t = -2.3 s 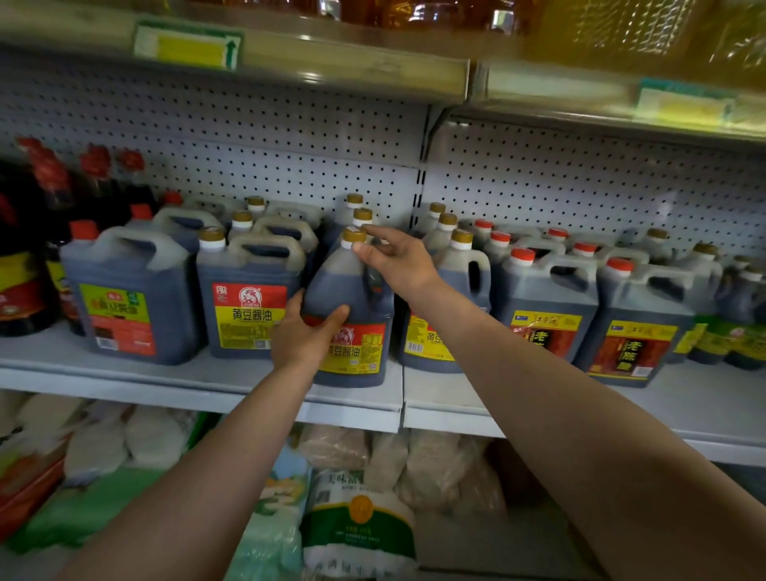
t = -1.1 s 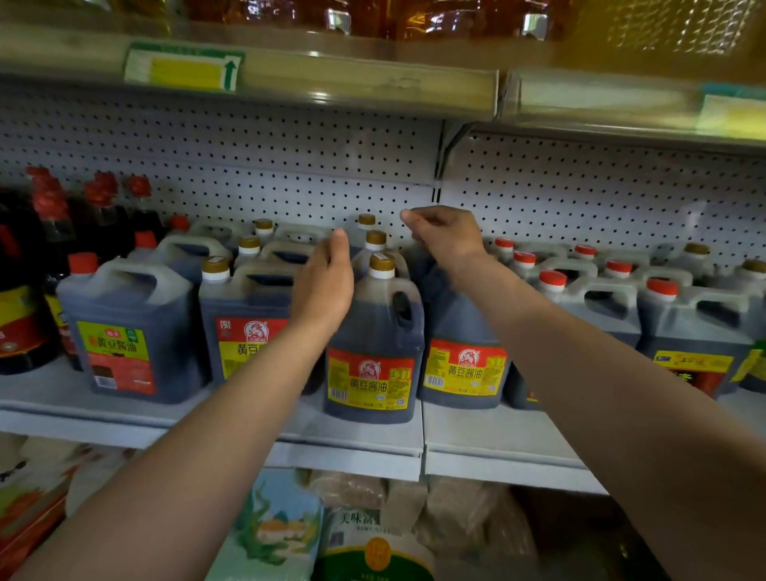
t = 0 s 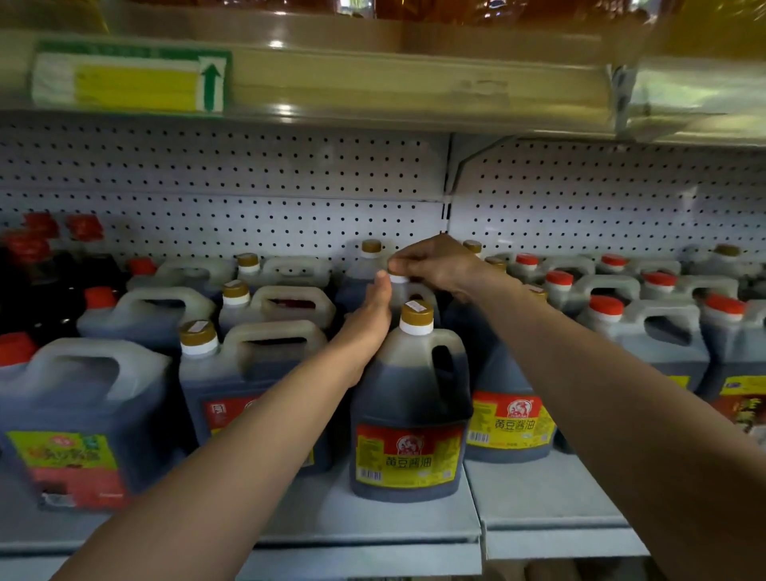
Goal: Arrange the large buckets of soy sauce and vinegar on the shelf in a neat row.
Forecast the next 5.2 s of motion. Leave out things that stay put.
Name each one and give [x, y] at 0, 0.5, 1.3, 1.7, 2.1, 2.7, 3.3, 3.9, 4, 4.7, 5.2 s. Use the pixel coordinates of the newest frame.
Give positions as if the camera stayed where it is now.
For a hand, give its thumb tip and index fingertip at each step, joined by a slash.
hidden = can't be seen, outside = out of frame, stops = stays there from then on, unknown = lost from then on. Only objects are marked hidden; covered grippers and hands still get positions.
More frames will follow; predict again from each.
rounded soy sauce jug with gold cap: [410, 413] [410, 413] [410, 413] [410, 413] [410, 413] [410, 413] [410, 413] [412, 407] [414, 404] [408, 395] [404, 384]
rounded soy sauce jug with gold cap: [401, 305] [401, 303] [385, 307] stops
rounded soy sauce jug with gold cap: [360, 278] [360, 278] [375, 266] [376, 269] [384, 265] [385, 262] [379, 266] stops
left hand: [386, 264]/[388, 300] [385, 260]/[392, 293] [352, 243]/[367, 271] [351, 240]/[364, 270] [358, 239]/[375, 270] [363, 236]/[387, 270] [361, 235]/[367, 253] [376, 361]/[380, 356] [371, 382]/[361, 357] [381, 434]/[340, 427] [374, 420]/[342, 409]
right hand: [390, 266]/[389, 259] [392, 266]/[390, 260] [368, 236]/[374, 236] [367, 247]/[372, 243] [380, 246]/[384, 241] [383, 242]/[388, 241] [423, 229]/[436, 225] [437, 370]/[463, 348] [440, 391]/[461, 367] [443, 435]/[457, 438] [437, 430]/[462, 418]

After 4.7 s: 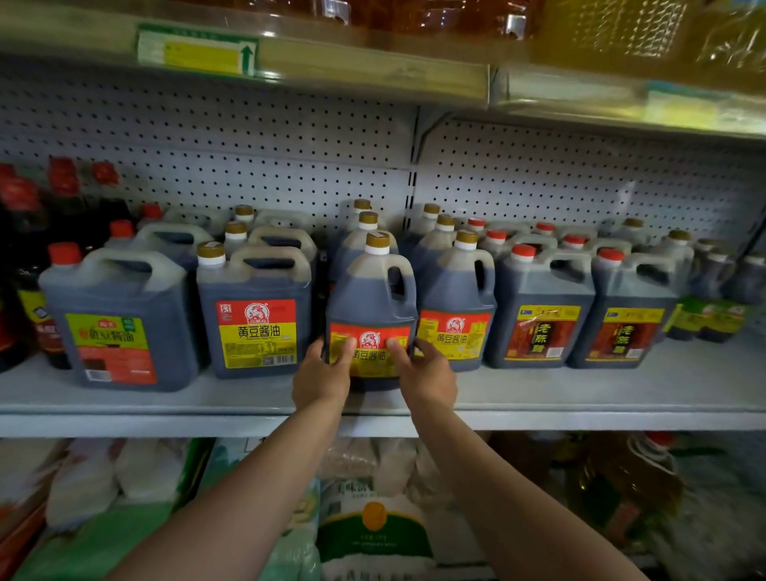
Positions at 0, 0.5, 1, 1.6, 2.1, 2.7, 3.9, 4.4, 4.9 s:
rounded soy sauce jug with gold cap: [372, 314] [369, 307] [369, 303] [369, 297] [359, 305] stops
square soy sauce jug with gold cap: [256, 314] [256, 314] [256, 314] [256, 314] [256, 314] [267, 309] [274, 312] stops
left hand: [349, 335]/[318, 336] [345, 327]/[320, 324] [360, 355]/[350, 329] [357, 343]/[350, 320] [251, 354]/[228, 339] [224, 333]/[205, 310] [205, 209]/[213, 206] [219, 195]/[238, 220] [227, 186]/[252, 220]
right hand: [394, 335]/[407, 345] [391, 336]/[412, 332] [388, 357]/[391, 332] [383, 349]/[390, 322] [340, 337]/[345, 321] [310, 334]/[316, 331] [291, 200]/[304, 206] [284, 229]/[292, 229] [290, 228]/[297, 224]

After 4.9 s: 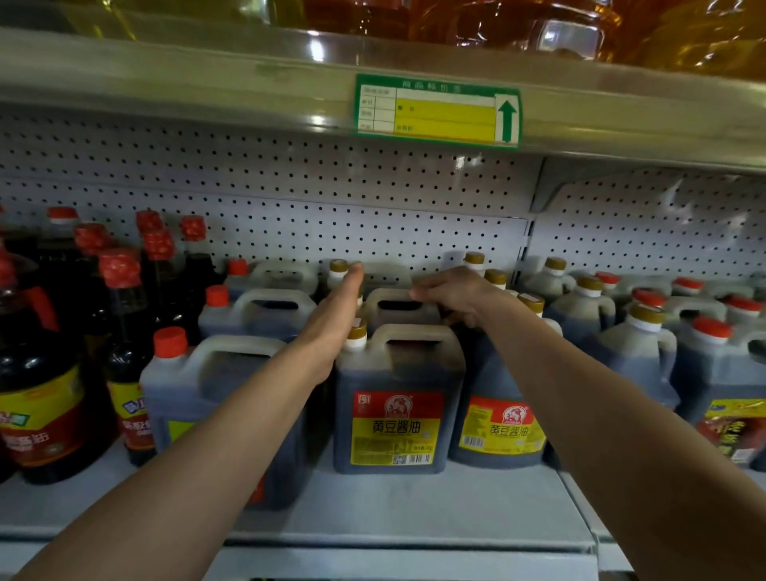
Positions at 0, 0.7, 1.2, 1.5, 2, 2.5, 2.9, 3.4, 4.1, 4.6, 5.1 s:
square soy sauce jug with gold cap: [397, 401] [397, 401] [397, 401] [397, 401] [397, 401] [397, 401] [397, 401] [397, 401] [397, 401] [398, 398] [396, 380]
square soy sauce jug with gold cap: [373, 277] [384, 279] [381, 279] [390, 280] [391, 278] stops
left hand: [364, 257]/[366, 285] [365, 228]/[350, 256] [372, 227]/[359, 249] [381, 230]/[367, 251] [373, 238]/[362, 262] [383, 255]/[358, 272] [386, 254]/[370, 272] [374, 254]/[367, 273] [378, 474]/[355, 416] [376, 478]/[359, 425] [370, 439]/[359, 402]
right hand: [407, 293]/[409, 286] [397, 250]/[404, 256] [395, 244]/[401, 268] [408, 241]/[415, 264] [411, 251]/[420, 267] [398, 290]/[411, 292] [405, 290]/[414, 294] [429, 268]/[442, 262] [431, 452]/[433, 422] [419, 474]/[427, 431] [428, 442]/[426, 412]

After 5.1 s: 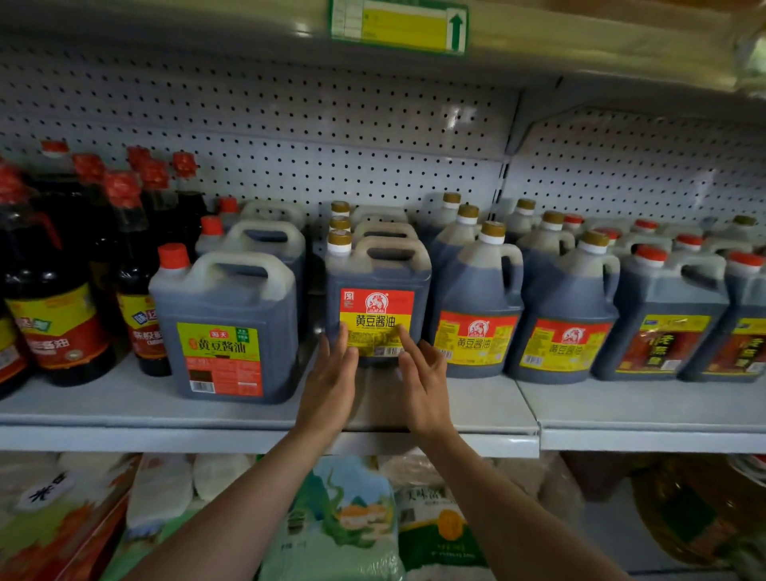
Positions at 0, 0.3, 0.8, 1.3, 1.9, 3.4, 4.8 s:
square soy sauce jug with red cap: [227, 328] [227, 328] [227, 328] [227, 328] [227, 328] [240, 296] [247, 297]
left hand: [353, 345]/[343, 318] [351, 337]/[342, 313] [351, 327]/[343, 307] [345, 348]/[340, 327] [174, 376]/[171, 338] [193, 335]/[196, 302] [193, 267]/[190, 247]
right hand: [403, 350]/[402, 326] [397, 345]/[401, 319] [387, 339]/[397, 311] [399, 346]/[406, 328] [283, 360]/[301, 327] [279, 327]/[301, 303] [265, 241]/[275, 236]

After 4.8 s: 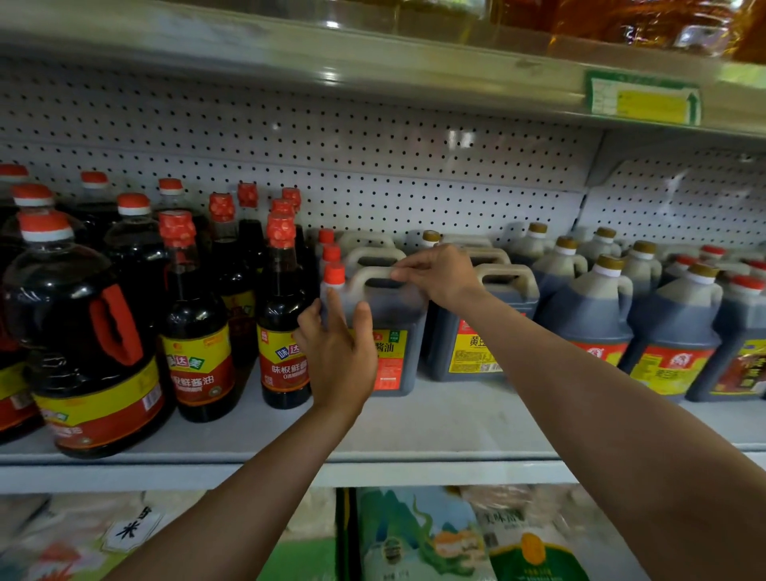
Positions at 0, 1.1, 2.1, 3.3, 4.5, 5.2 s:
square soy sauce jug with gold cap: [479, 329] [479, 329] [487, 325] [498, 332] stops
square soy sauce jug with gold cap: [482, 258] [482, 258] [482, 258] [482, 258] [462, 263] [448, 263]
left hand: [361, 306]/[333, 283] [413, 314]/[389, 284] [489, 317]/[447, 293] [494, 298]/[449, 275] [467, 218]/[451, 241] [462, 252]/[452, 257]
right hand: [392, 275]/[396, 269] [480, 243]/[482, 239] [479, 276]/[480, 263] [497, 245]/[495, 237] [472, 254]/[474, 253] [495, 255]/[491, 250]

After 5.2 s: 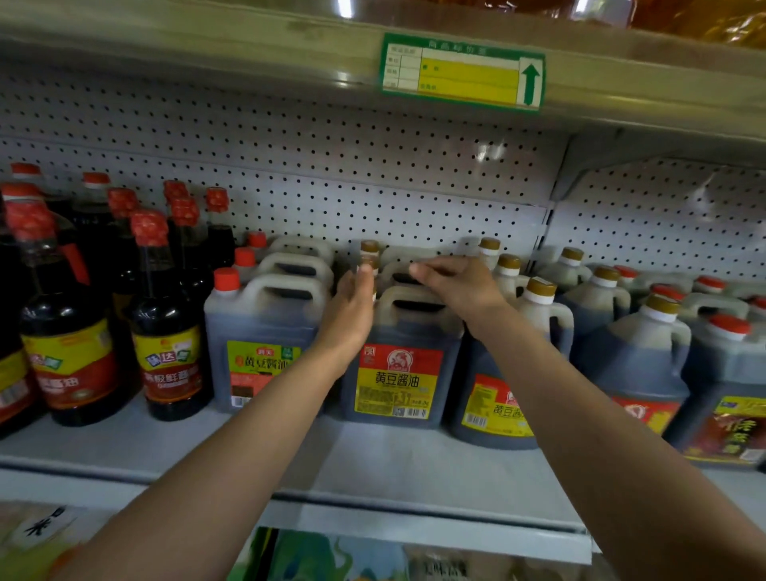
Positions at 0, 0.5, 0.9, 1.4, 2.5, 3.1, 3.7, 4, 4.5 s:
left hand: [362, 263]/[367, 269] [362, 279]/[357, 286] [360, 278]/[356, 285] [348, 301]/[349, 299] [248, 217]/[259, 236] [265, 209]/[270, 244] [259, 205]/[273, 238] [265, 207]/[268, 242] [271, 214]/[271, 239]
right hand: [412, 270]/[414, 265] [400, 293]/[404, 286] [399, 292]/[403, 287] [400, 295]/[404, 287] [328, 222]/[334, 221] [286, 259]/[304, 257] [293, 263]/[304, 256] stops

